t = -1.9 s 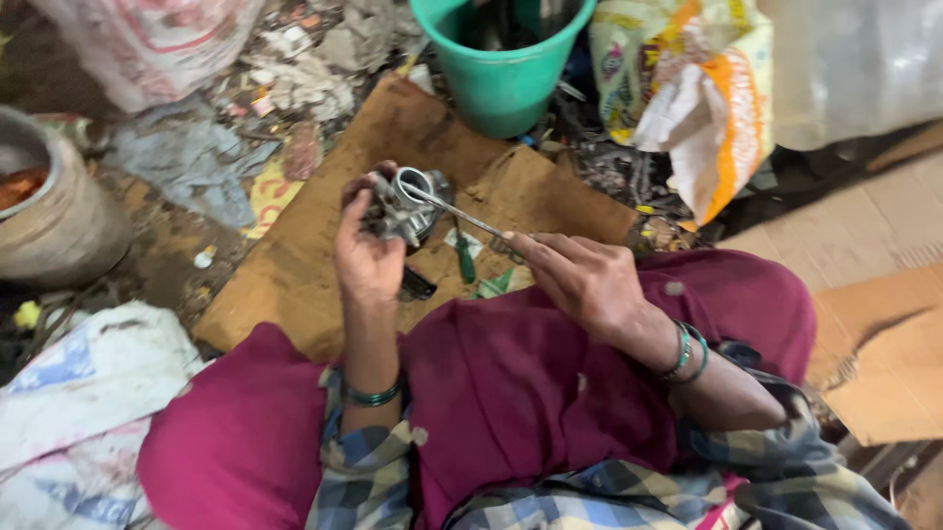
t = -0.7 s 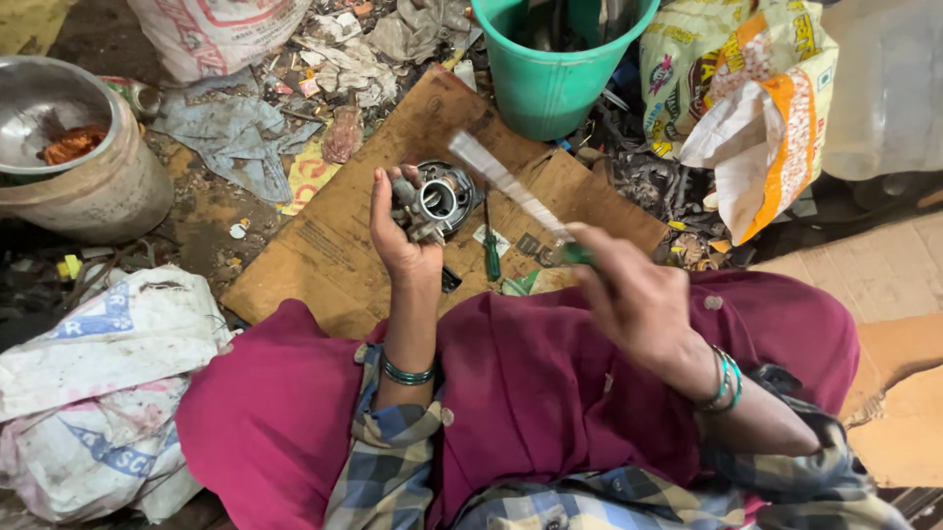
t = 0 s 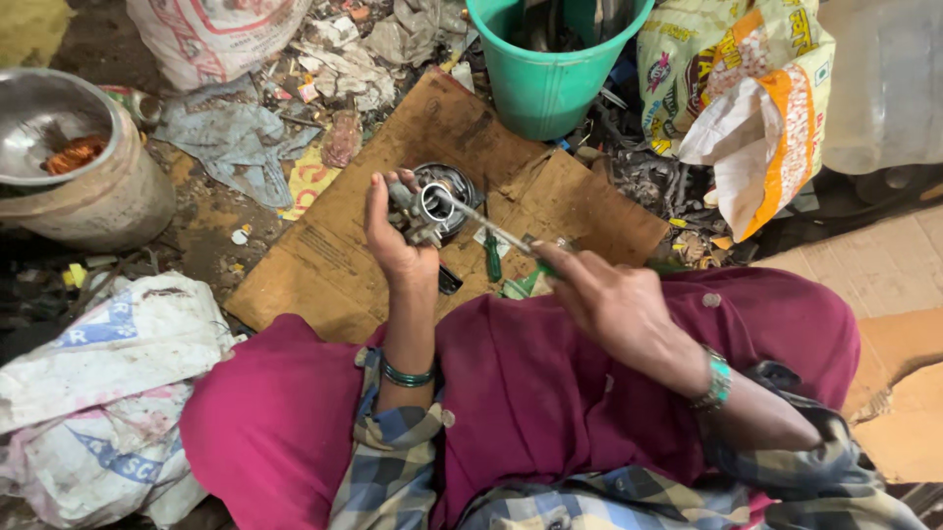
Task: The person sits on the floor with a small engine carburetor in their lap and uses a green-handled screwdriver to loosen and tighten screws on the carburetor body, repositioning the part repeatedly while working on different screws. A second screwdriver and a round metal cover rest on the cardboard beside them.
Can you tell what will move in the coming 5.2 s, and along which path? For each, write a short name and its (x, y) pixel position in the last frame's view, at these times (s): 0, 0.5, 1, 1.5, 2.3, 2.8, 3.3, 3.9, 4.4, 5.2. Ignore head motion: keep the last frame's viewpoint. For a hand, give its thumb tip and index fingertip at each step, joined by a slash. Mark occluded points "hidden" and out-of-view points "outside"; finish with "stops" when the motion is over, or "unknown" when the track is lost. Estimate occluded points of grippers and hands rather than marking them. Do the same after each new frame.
small metal carburetor: (421, 212) (424, 211) (415, 210) (372, 223) (393, 230) stops
long green-handled screwdriver: (523, 247) (593, 212) (627, 244) (483, 256) (480, 274) (471, 284) (466, 293) (463, 285) (467, 276) (471, 256)
left hand: (371, 181)/(387, 180) (372, 182)/(388, 180) (365, 183)/(382, 182) (324, 193)/(343, 192) (353, 203)/(369, 202) (359, 207)/(372, 203) (367, 210)/(378, 205) (360, 209)/(377, 204) (361, 212)/(378, 207) (366, 210)/(386, 207)
right hand: (567, 289)/(560, 250) (607, 277)/(614, 234) (610, 293)/(617, 245) (518, 300)/(513, 253) (518, 316)/(515, 270) (511, 330)/(503, 282) (507, 335)/(496, 291) (500, 326)/(493, 283) (502, 314)/(495, 274) (506, 296)/(502, 256)

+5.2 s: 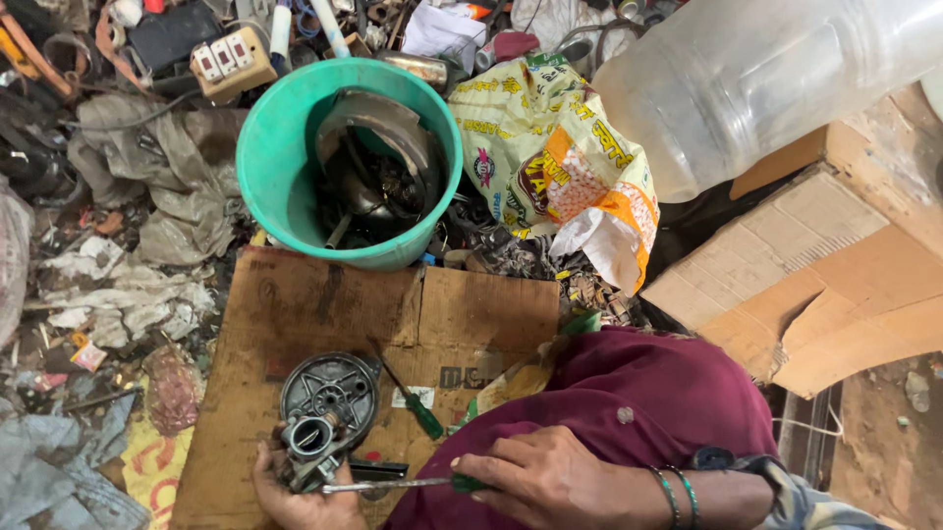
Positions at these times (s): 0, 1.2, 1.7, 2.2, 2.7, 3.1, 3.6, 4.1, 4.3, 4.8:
small metal carburetor: (309, 449) (391, 403) (393, 410) (391, 413) (380, 416) (382, 415) (380, 417) (376, 421) (389, 417) (408, 423)
long green-handled screwdriver: (429, 481) (614, 441) (707, 459) (511, 445) (541, 435) (547, 425) (720, 482) (550, 442) (548, 456) (563, 465)
left hand: (258, 451)/(280, 428) (318, 399)/(349, 384) (312, 412)/(348, 393) (310, 417)/(344, 399) (300, 420)/(334, 399) (301, 424)/(333, 402) (296, 427)/(330, 405) (296, 420)/(339, 399) (300, 415)/(349, 393) (330, 398)/(382, 389)
right hand: (489, 500)/(462, 464) (628, 467)/(644, 447) (660, 472)/(686, 438) (586, 461)/(564, 433) (612, 473)/(593, 449) (613, 469)/(596, 447) (656, 467)/(683, 459) (605, 466)/(594, 426) (603, 477)/(588, 440) (625, 486)/(595, 457)

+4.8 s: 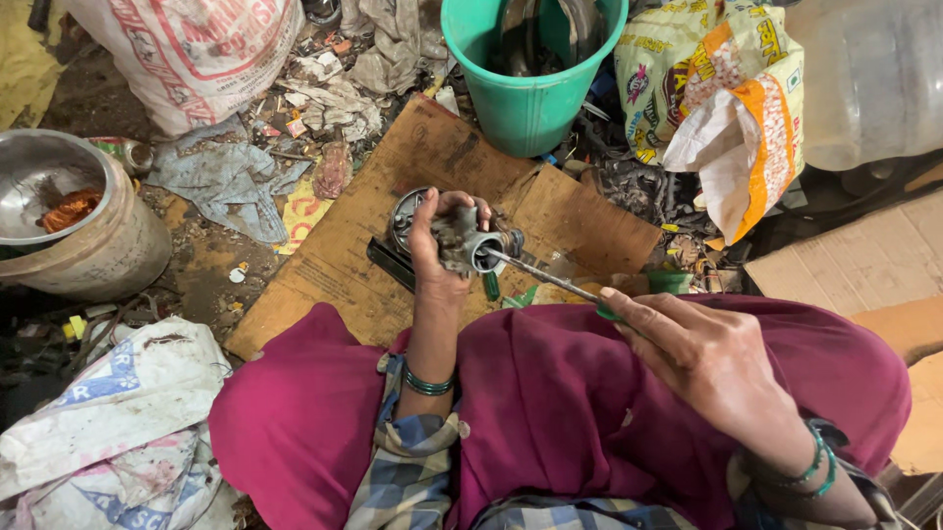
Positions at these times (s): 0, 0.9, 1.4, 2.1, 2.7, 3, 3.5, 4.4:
small metal carburetor: (471, 243) (466, 243) (466, 239) (474, 249) (476, 247) (460, 234) (455, 228) (457, 227)
long green-handled screwdriver: (578, 291) (559, 288) (571, 278) (576, 293) (566, 302) (581, 278) (584, 262) (656, 261)
left hand: (426, 191)/(465, 203) (430, 193)/(462, 205) (409, 188)/(459, 197) (419, 188)/(475, 210) (424, 189)/(473, 209) (393, 191)/(444, 196) (391, 193)/(442, 193) (386, 194)/(437, 192)
right hand: (624, 338)/(608, 292) (596, 323)/(582, 281) (603, 320)/(599, 271) (621, 337)/(603, 286) (618, 360)/(583, 299) (616, 319)/(610, 276) (623, 311)/(627, 275) (650, 304)/(655, 270)

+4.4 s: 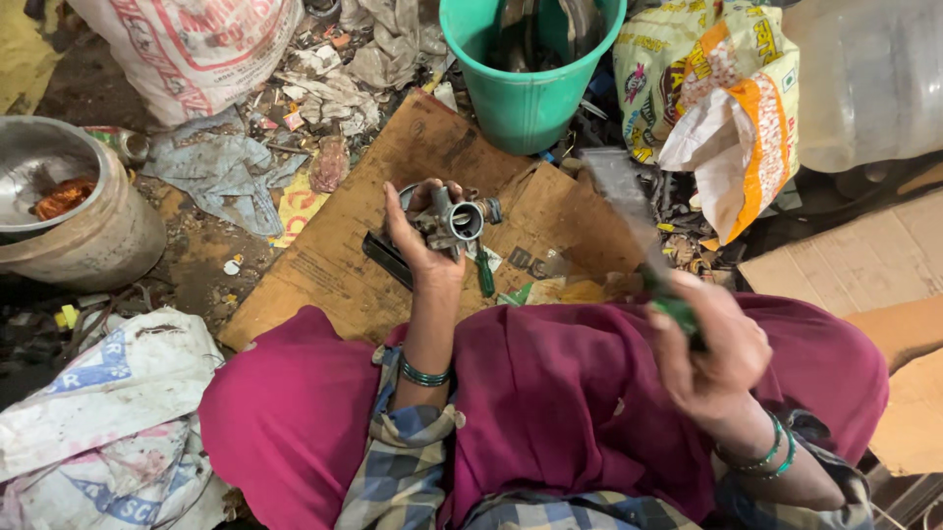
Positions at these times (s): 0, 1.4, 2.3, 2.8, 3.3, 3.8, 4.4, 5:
small metal carburetor: (452, 222) (447, 221) (446, 222) (409, 226) (440, 225) (448, 222) (450, 222) (435, 221)
long green-handled screwdriver: (648, 258) (569, 247) (694, 303) (502, 271) (566, 241) (729, 263) (574, 245) (603, 227)
left hand: (382, 188)/(433, 187) (381, 189)/(426, 187) (377, 191)/(423, 189) (348, 197)/(386, 196) (374, 194)/(418, 192) (381, 191)/(427, 189) (384, 190)/(428, 188) (374, 192)/(419, 185)
right hand: (642, 300)/(647, 266) (612, 310)/(609, 275) (639, 299)/(638, 272) (549, 320)/(531, 275) (593, 303)/(588, 263) (634, 288)/(644, 258) (602, 301)/(600, 266) (619, 277)/(631, 237)

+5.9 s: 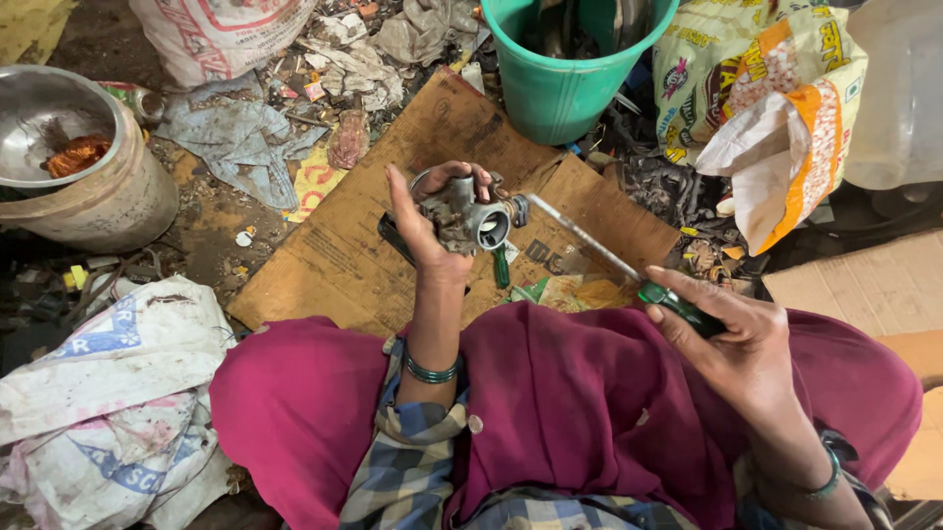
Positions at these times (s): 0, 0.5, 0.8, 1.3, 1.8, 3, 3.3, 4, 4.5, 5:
small metal carburetor: (471, 221) (468, 223) (468, 221) (471, 216) (474, 218) (487, 233) (483, 225) (479, 231) (472, 224) (469, 212)
long green-handled screwdriver: (625, 268) (595, 289) (591, 285) (578, 275) (580, 274) (595, 277) (584, 275) (574, 289) (566, 290) (645, 253)
left hand: (386, 172)/(459, 172) (379, 175)/(454, 174) (382, 171)/(454, 172) (389, 168)/(457, 170) (397, 168)/(466, 169) (430, 160)/(496, 190) (424, 160)/(490, 183) (421, 165)/(483, 190) (410, 165)/(474, 184) (404, 169)/(466, 174)
right hand: (651, 312)/(655, 269) (627, 330)/(625, 284) (620, 328)/(618, 283) (604, 319)/(602, 280) (605, 317)/(603, 278) (647, 327)/(619, 285) (632, 327)/(605, 280) (637, 343)/(590, 296) (628, 343)/(587, 296) (654, 303)/(674, 265)

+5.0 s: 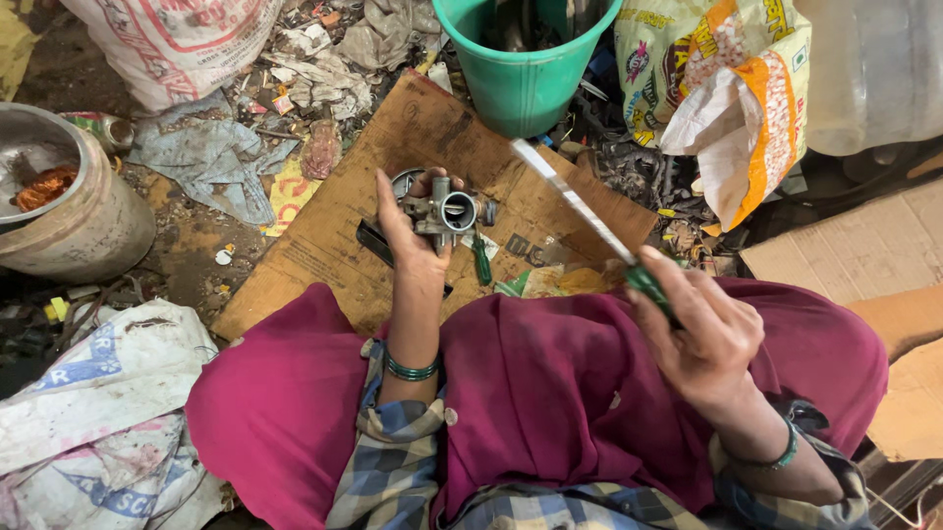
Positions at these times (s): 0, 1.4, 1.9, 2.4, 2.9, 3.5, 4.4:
long green-handled screwdriver: (610, 238) (555, 246) (553, 261) (554, 259) (545, 257) stops
left hand: (374, 174)/(437, 174) (407, 170)/(431, 168) (389, 166)/(439, 166) (400, 164)/(438, 168) (397, 167)/(430, 166) (407, 174)/(425, 166) (405, 174)/(441, 173)
right hand: (624, 287)/(638, 248) (579, 283)/(583, 244) (586, 297)/(584, 254) (584, 298)/(586, 255) (572, 293)/(573, 255) (569, 293)/(574, 251) (579, 286)/(569, 255)

